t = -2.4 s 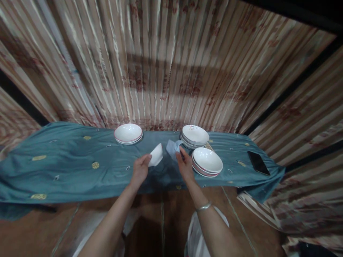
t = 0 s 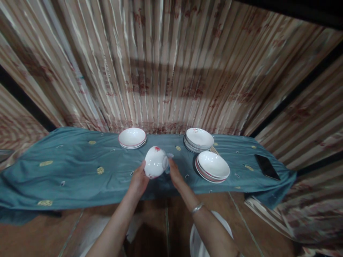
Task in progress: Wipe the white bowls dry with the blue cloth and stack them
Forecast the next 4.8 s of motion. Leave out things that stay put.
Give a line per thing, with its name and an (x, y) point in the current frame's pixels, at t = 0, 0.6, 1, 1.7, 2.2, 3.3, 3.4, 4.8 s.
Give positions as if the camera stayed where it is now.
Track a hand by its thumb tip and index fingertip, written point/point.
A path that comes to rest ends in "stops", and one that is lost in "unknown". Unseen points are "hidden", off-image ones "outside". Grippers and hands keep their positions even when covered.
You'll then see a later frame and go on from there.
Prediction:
white bowl with red flower pattern: (155, 162) (150, 161) (156, 160) (155, 167) (159, 167) (147, 164) (146, 164) (166, 159)
light blue cloth: (168, 163) (159, 166) (153, 163) (162, 154) (166, 151) (160, 167) (158, 166) (174, 162)
left hand: (147, 159)/(152, 159) (142, 159)/(149, 158) (148, 161)/(151, 161) (151, 164)/(156, 163) (154, 164)/(157, 164) (139, 160)/(145, 155) (138, 160)/(144, 155) (159, 167)/(161, 166)
right hand: (170, 158)/(163, 156) (152, 184)/(159, 167) (149, 186)/(148, 169) (159, 169)/(160, 154) (169, 159)/(165, 150) (153, 179)/(160, 163) (151, 180)/(159, 163) (156, 180)/(157, 162)

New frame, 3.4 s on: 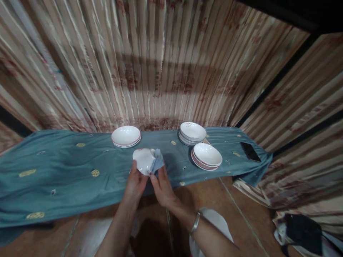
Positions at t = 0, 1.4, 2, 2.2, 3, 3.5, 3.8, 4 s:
white bowl with red flower pattern: (145, 161) (165, 153) (157, 161) (151, 157) (147, 157) (153, 153) (153, 156) (152, 160)
light blue cloth: (158, 161) (173, 155) (170, 150) (157, 173) (156, 164) (156, 157) (156, 153) (160, 148)
left hand: (136, 158)/(142, 152) (159, 162)/(160, 161) (145, 160)/(151, 157) (138, 156)/(144, 150) (144, 156)/(145, 156) (153, 160)/(154, 161) (149, 160)/(150, 161) (147, 160)/(147, 162)
right hand: (152, 175)/(159, 158) (158, 175)/(157, 158) (172, 149)/(165, 146) (167, 152)/(159, 150) unknown

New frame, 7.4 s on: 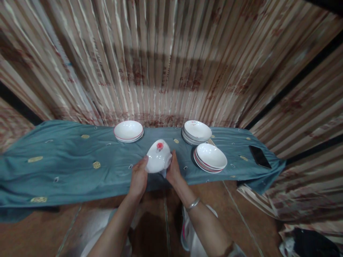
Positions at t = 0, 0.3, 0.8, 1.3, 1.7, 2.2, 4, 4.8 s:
white bowl with red flower pattern: (158, 156) (158, 155) (160, 155) (153, 155) (149, 154) (141, 156) (153, 160) (153, 155)
light blue cloth: (157, 170) (155, 178) (155, 177) (172, 156) (158, 159) (151, 163) hidden (157, 181)
left hand: (149, 156)/(153, 157) (151, 156)/(155, 158) (155, 159)/(157, 166) (149, 156)/(149, 163) (142, 153)/(147, 153) (133, 153)/(139, 152) (143, 159)/(148, 158) (154, 164)/(155, 163)

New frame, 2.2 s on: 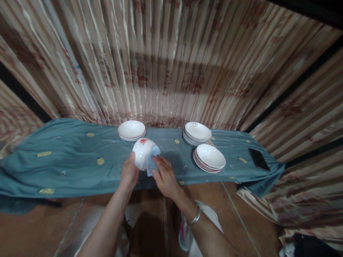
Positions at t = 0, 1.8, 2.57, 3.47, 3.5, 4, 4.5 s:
white bowl with red flower pattern: (144, 153) (154, 157) (155, 153) (156, 155) stops
light blue cloth: (153, 160) hidden (157, 177) (171, 177) (170, 176) (173, 175) (171, 146)
left hand: (136, 150)/(141, 150) (145, 155)/(150, 155) (155, 161)/(157, 160) (160, 167)/(164, 168) (160, 167)/(164, 169) (157, 170)/(162, 164) (156, 166)/(139, 150)

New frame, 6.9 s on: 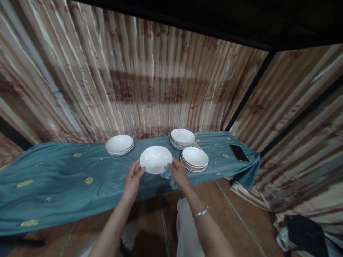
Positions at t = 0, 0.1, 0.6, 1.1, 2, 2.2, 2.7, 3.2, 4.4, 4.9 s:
white bowl with red flower pattern: (156, 159) (165, 157) (198, 152) (196, 154) stops
light blue cloth: (169, 176) (178, 174) (214, 167) (212, 168) (223, 178) (216, 194) (146, 176) (127, 162) (143, 182) (145, 165)
white bowl with red rim: (120, 143) (120, 143) (120, 143) (120, 143) (120, 143) (120, 143) (120, 143) (120, 145) (138, 165) (143, 169)
left hand: (145, 167)/(142, 160) (154, 164)/(150, 156) (193, 161)/(186, 150) (192, 164)/(186, 154) (194, 167)/(182, 154) (185, 173)/(173, 160) (139, 168)/(134, 165) (126, 168)/(121, 164) (129, 170)/(132, 168) (133, 169)/(137, 167)
right hand: (169, 164)/(166, 160) (178, 163)/(175, 159) (211, 155)/(206, 151) (209, 157)/(203, 154) (219, 163)/(215, 162) (214, 176)/(204, 177) (146, 167)/(144, 163) (128, 155)/(127, 150) (142, 177)/(142, 177) (150, 166)/(148, 162)

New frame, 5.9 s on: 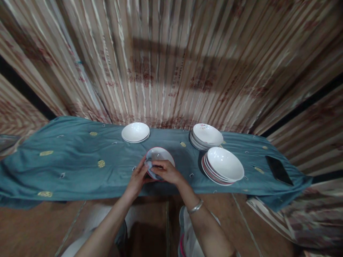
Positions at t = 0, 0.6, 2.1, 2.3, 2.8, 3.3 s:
light blue cloth: (152, 168) (168, 160) (157, 175) (161, 169) (159, 153) (152, 163)
right hand: (150, 170)/(146, 170) (170, 166)/(167, 169) (159, 177)/(157, 180) (165, 173)/(164, 177) (162, 159)/(157, 151) (152, 166)/(148, 164)

